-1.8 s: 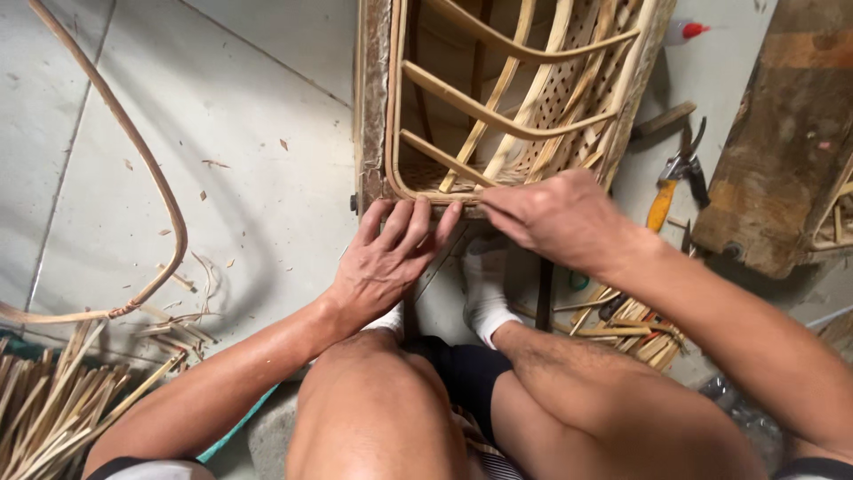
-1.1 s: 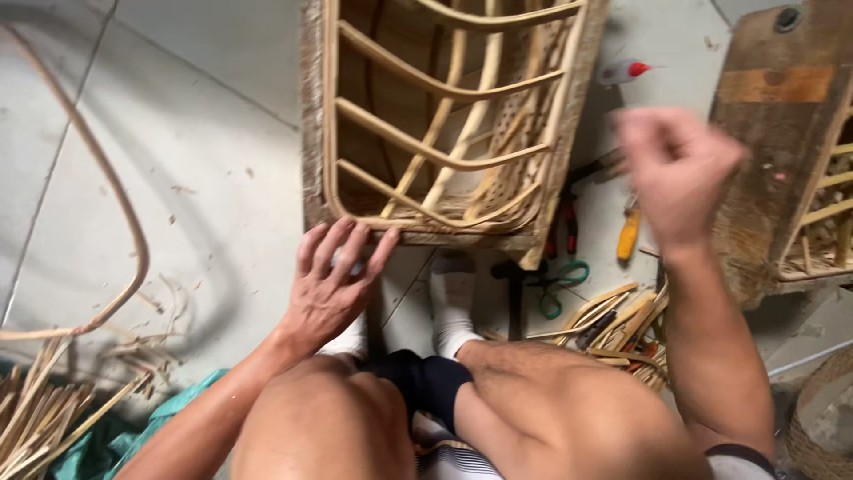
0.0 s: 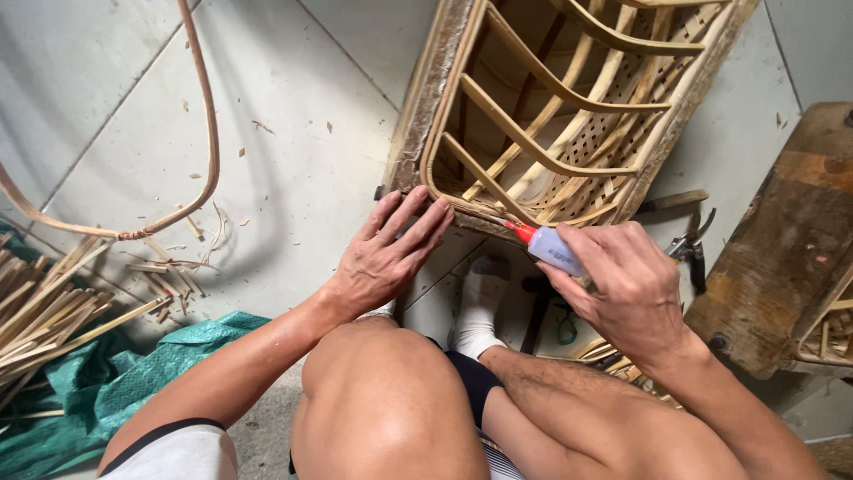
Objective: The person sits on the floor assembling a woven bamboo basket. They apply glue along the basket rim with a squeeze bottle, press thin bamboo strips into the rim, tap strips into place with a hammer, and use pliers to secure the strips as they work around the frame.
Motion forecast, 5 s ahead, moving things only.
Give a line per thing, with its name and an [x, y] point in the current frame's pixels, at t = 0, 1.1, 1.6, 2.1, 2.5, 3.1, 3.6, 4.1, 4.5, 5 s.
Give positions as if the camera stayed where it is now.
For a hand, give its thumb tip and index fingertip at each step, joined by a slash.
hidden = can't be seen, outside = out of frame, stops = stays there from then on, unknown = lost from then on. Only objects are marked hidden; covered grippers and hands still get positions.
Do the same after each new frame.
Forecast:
large bamboo basket in wooden mold: [566, 87] [573, 84] [570, 83] [559, 99] [560, 97] [545, 106] [539, 111] [548, 97] [588, 70] [600, 50]
glue bottle with red cap: [550, 247] [513, 242] [502, 243] [541, 258] [570, 262] [574, 274] [613, 292] [646, 270] [522, 106] [477, 70]
left hand: [424, 242]/[449, 211] [437, 206]/[396, 118] [423, 205]/[397, 123] [462, 214]/[394, 111] [452, 210]/[397, 109] [445, 225]/[390, 120] [475, 220]/[415, 100] [424, 196]/[396, 122] [416, 175]/[405, 127] [418, 166]/[403, 117]
right hand: [551, 268]/[564, 226] [511, 259]/[526, 224] [501, 255]/[517, 228] [536, 273]/[557, 243] [556, 278]/[581, 245] [568, 286]/[588, 259] [602, 305]/[628, 277] [626, 287]/[657, 251] [547, 106]/[536, 71] [506, 68]/[482, 41]

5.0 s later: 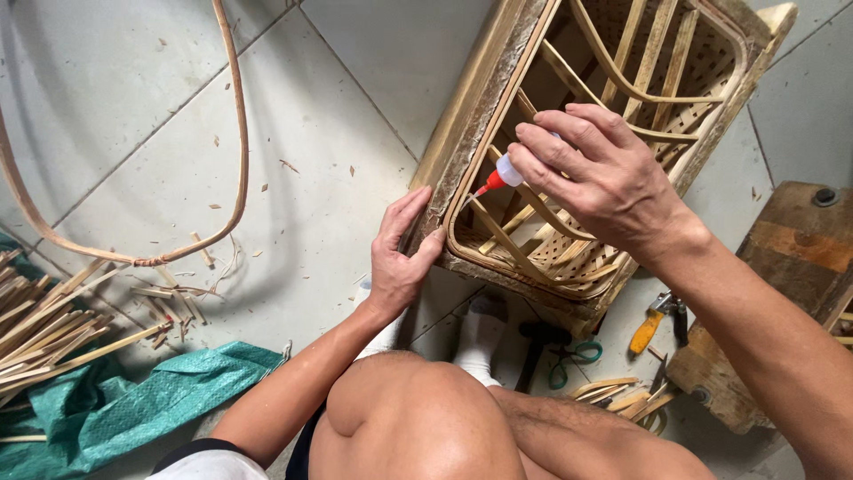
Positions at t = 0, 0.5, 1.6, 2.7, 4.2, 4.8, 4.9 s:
large bamboo basket in wooden mold: [600, 133] [597, 146] [544, 150] [569, 140] [552, 148] [437, 93] [404, 71]
glue bottle with red cap: [508, 171] [530, 126] [736, 213] [673, 202] stops
left hand: [438, 235]/[428, 190] [435, 232]/[427, 190] [303, 211]/[282, 195] [368, 182]/[346, 126] outside outside outside
right hand: [530, 167]/[512, 145] [547, 110]/[542, 99] [719, 201]/[738, 202] [549, 332]/[573, 307] [534, 335]/[551, 321] [564, 272]/[594, 256] [558, 270]/[589, 254]

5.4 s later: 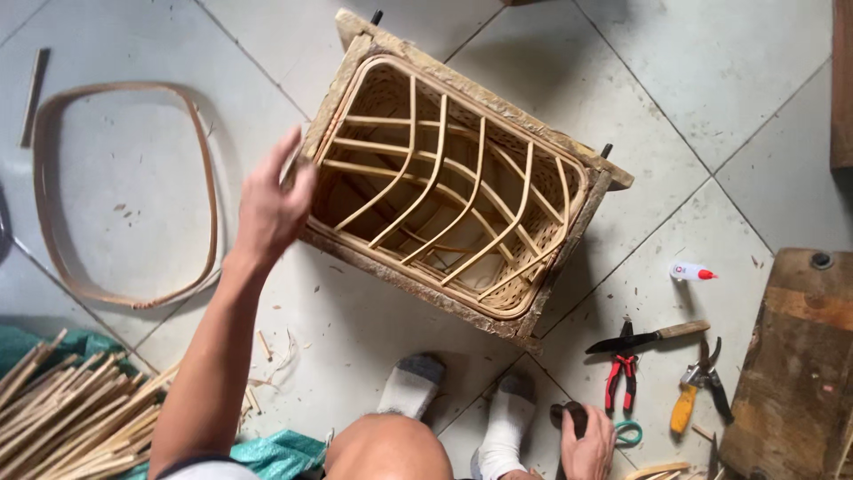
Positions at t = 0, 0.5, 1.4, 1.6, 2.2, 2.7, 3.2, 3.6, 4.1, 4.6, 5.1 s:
large bamboo basket in wooden mold: [450, 184] [436, 192] [367, 104] [356, 68] [375, 95] stops
glue bottle with red cap: [690, 272] [690, 272] [690, 272] [690, 272] [690, 272] [690, 272] [690, 272] [679, 290] [701, 426] [665, 467] outside
left hand: [311, 170]/[294, 133] [356, 96]/[343, 67] unknown
right hand: [564, 409]/[586, 397] [580, 436]/[603, 429] [441, 278]/[461, 254] [389, 213]/[413, 194] [534, 364]/[535, 346] [505, 398]/[495, 392] [664, 355]/[703, 347] [676, 284]/[698, 279] [697, 419]/[718, 420] [664, 456]/[683, 458] outside

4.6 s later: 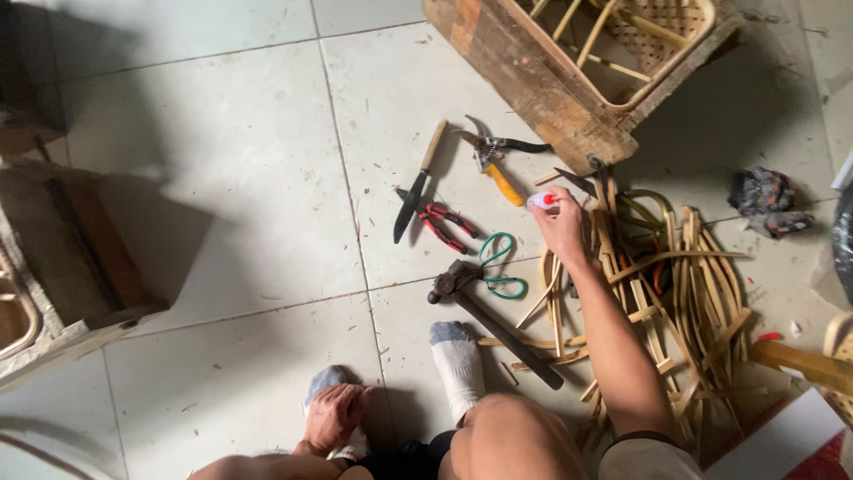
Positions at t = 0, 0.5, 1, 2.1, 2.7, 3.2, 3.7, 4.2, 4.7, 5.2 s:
smaller bamboo basket in orange-patched wooden mold: [586, 60] [586, 60] [586, 60] [586, 60] [584, 21] [524, 15] [343, 76] [312, 115] [291, 181] [268, 222]
glue bottle with red cap: [544, 201] [560, 221] [567, 268] [626, 266] [609, 260] [616, 281] [608, 214] [564, 121] stops
knife with wooden handle: [420, 181] [420, 181] [412, 180] [566, 289] stops
pruning shears with yellow and black handles: [489, 152] [489, 152] [489, 152] [492, 145] [487, 193] stops
hammer with dark handle: [489, 320] [489, 320] [489, 320] [489, 320] [489, 320] [489, 320] [489, 320] [489, 320] [489, 320] [470, 298]
left hand: [367, 395]/[361, 396] [351, 234]/[346, 227] [428, 161]/[416, 158] [494, 165]/[503, 127] [521, 76]/outside [499, 89]/[484, 47] [356, 199]/[333, 186] [307, 251]/[282, 228] [364, 314]/[338, 284] [315, 353]/[297, 302]
right hand: [528, 197]/[542, 181] [547, 223]/[561, 208] [559, 270]/[570, 261] [620, 265]/[642, 251] [601, 261]/[620, 245] [604, 286]/[629, 269] [597, 215]/[615, 198] [553, 119]/[588, 90] [390, 257]/[414, 219] [470, 303]/[479, 282]

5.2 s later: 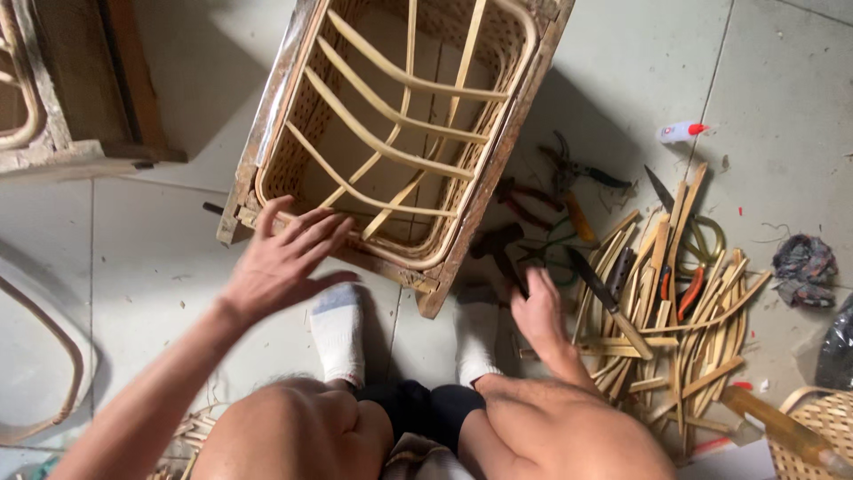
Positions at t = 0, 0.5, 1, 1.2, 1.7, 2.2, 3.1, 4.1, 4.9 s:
smaller bamboo basket in orange-patched wooden mold: [400, 127] [398, 139] [400, 152] [406, 149] [406, 156] [401, 173] [413, 158] [403, 180] [411, 162]
hammer with dark handle: [512, 271] [550, 272] [560, 109] [553, 89] [570, 135] [552, 269] [435, 310] [484, 305] [430, 313]
left hand: [362, 282]/[364, 222] [375, 284]/[370, 255] [351, 302]/[366, 266] [342, 300]/[366, 267] [344, 298]/[368, 268] [355, 297]/[357, 262] [304, 254]/[285, 221] [308, 261]/[285, 225] [266, 247]/[288, 224]
right hand: [508, 275]/[522, 258] [538, 280]/[539, 277] [552, 127]/[547, 131] [543, 100]/[538, 110] [568, 157]/[564, 171] [538, 280]/[539, 265] [454, 319]/[431, 284] [501, 324]/[493, 295] [448, 323]/[427, 289]

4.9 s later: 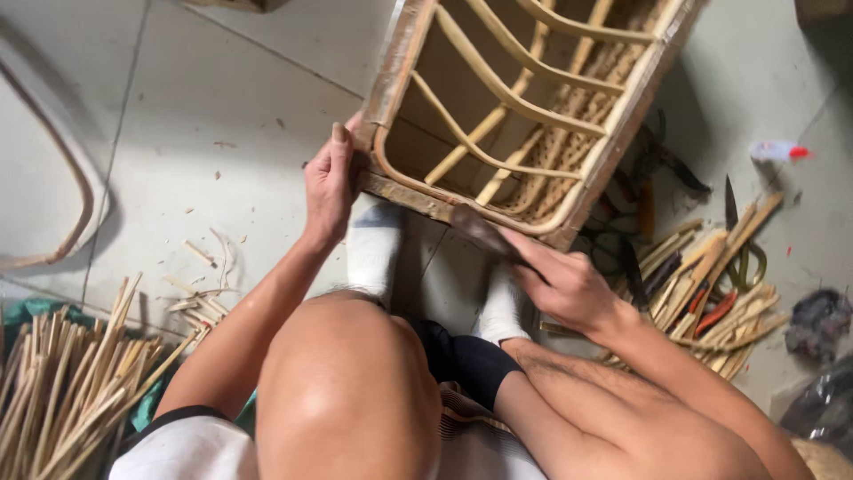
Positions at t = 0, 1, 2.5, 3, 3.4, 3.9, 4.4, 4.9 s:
smaller bamboo basket in orange-patched wooden mold: [517, 93] [539, 43] [523, 37] [529, 27] [525, 35] [522, 39] [517, 45] [512, 67]
hammer with dark handle: [513, 253] [444, 85] outside outside outside outside [728, 24] [680, 138]
left hand: [343, 135]/[363, 119] [327, 130]/[362, 114] [383, 113]/[368, 72] [378, 110]/[361, 65] [408, 198]/[417, 150] [407, 198]/[409, 160] [410, 198]/[414, 162] [407, 204]/[416, 168]
right hand: [517, 270]/[510, 229] [449, 111]/[434, 63] outside outside outside outside [729, 26]/[700, 52] [668, 160]/[658, 157]

